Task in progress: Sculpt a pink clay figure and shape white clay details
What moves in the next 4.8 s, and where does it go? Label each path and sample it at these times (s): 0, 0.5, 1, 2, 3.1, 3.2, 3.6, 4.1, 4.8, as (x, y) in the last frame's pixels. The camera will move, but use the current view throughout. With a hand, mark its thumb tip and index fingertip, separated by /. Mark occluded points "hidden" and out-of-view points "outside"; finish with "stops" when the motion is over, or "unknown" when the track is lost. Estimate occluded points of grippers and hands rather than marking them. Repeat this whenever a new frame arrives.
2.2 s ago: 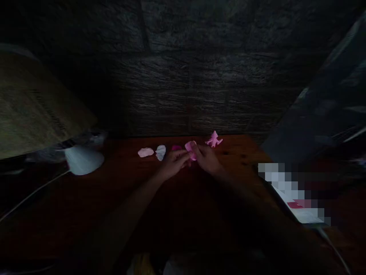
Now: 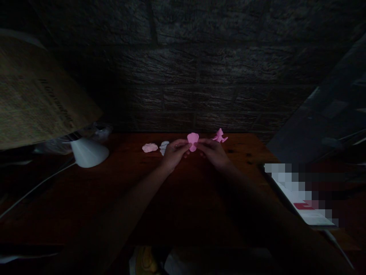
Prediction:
right hand: (193, 144)/(194, 145) (193, 144)/(194, 145) (192, 146)/(190, 146) (189, 149)/(189, 150) (187, 152)/(186, 156) (187, 152)/(185, 156) (186, 151)/(186, 157) (184, 156)/(185, 161) (183, 157)/(185, 161)

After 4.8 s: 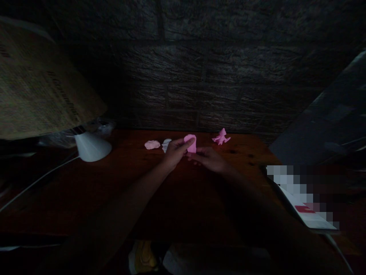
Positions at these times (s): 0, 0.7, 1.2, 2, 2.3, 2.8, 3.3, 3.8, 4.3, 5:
right hand: (186, 155)/(187, 159) (185, 158)/(188, 162) (186, 155)/(186, 158) (187, 153)/(187, 157) (187, 154)/(187, 157) (188, 154)/(187, 156) (190, 149)/(189, 152) (190, 148)/(190, 152) stops

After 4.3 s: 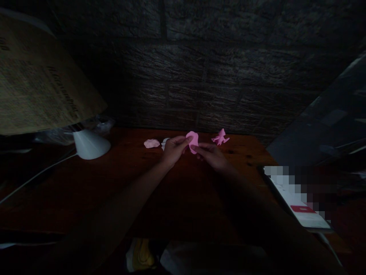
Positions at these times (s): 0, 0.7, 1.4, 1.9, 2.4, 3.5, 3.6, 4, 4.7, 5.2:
left hand: (194, 137)/(187, 148) (193, 138)/(189, 147) (191, 134)/(196, 130) (193, 140)/(196, 132) (191, 136)/(194, 132) (192, 137)/(190, 136) (191, 136)/(189, 135) (191, 137)/(189, 136) (189, 135)/(188, 135) (191, 137)/(191, 137)
right hand: (190, 146)/(192, 152) (190, 147)/(191, 153) (193, 149)/(194, 152) (194, 147)/(195, 150) (192, 148)/(193, 150) (190, 146)/(187, 148) (190, 145)/(188, 149) (188, 148)/(186, 148) stops

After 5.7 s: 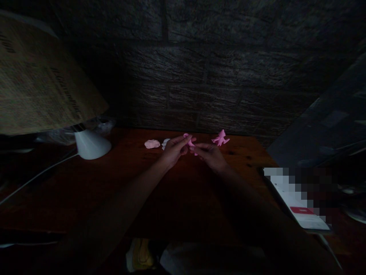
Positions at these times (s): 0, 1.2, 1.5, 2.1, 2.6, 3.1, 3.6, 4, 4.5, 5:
left hand: (192, 136)/(193, 139) (191, 137)/(197, 140) (191, 134)/(194, 137) (194, 139)/(195, 141) (196, 141)/(197, 144) (189, 138)/(188, 136) (192, 145)/(197, 145) (199, 151)/(200, 145) (197, 146)/(199, 143) (196, 143)/(195, 144)
right hand: (189, 148)/(188, 150) (188, 151)/(187, 151) (189, 148)/(185, 152) (189, 148)/(188, 153) (189, 148)/(188, 152) (189, 158)/(187, 146) (193, 144)/(194, 140) (196, 141)/(194, 143) (201, 140)/(199, 137) (197, 143)/(194, 143)

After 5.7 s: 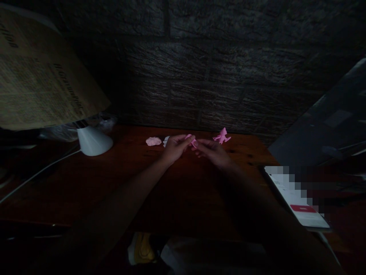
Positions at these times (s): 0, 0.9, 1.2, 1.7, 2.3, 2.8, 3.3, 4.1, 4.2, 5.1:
flattened pink clay piece: (192, 141) (197, 139) (197, 140) (193, 141) (194, 141) (191, 140) (192, 138) (197, 141) (197, 141) (199, 143)
left hand: (196, 136)/(193, 144) (200, 150)/(199, 134) (198, 139)/(199, 135) (196, 137)/(196, 137) (199, 142)/(196, 148) (195, 138)/(191, 145) (197, 140)/(193, 147) (202, 147)/(194, 155) (201, 147)/(194, 155) (202, 152)/(194, 159)

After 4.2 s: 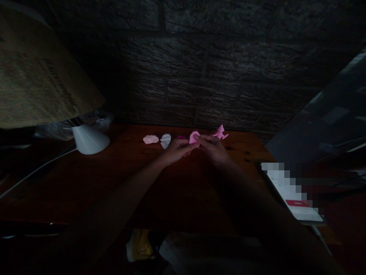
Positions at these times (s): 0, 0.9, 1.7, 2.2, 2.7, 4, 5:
flattened pink clay piece: (194, 138) (197, 141) (198, 146) (197, 139) (196, 141) (195, 139) (192, 136)
left hand: (198, 145)/(192, 153) (199, 149)/(192, 156) (202, 152)/(194, 159) (198, 143)/(197, 145) (198, 144)/(197, 146) (200, 146)/(200, 149) (192, 136)/(191, 138)

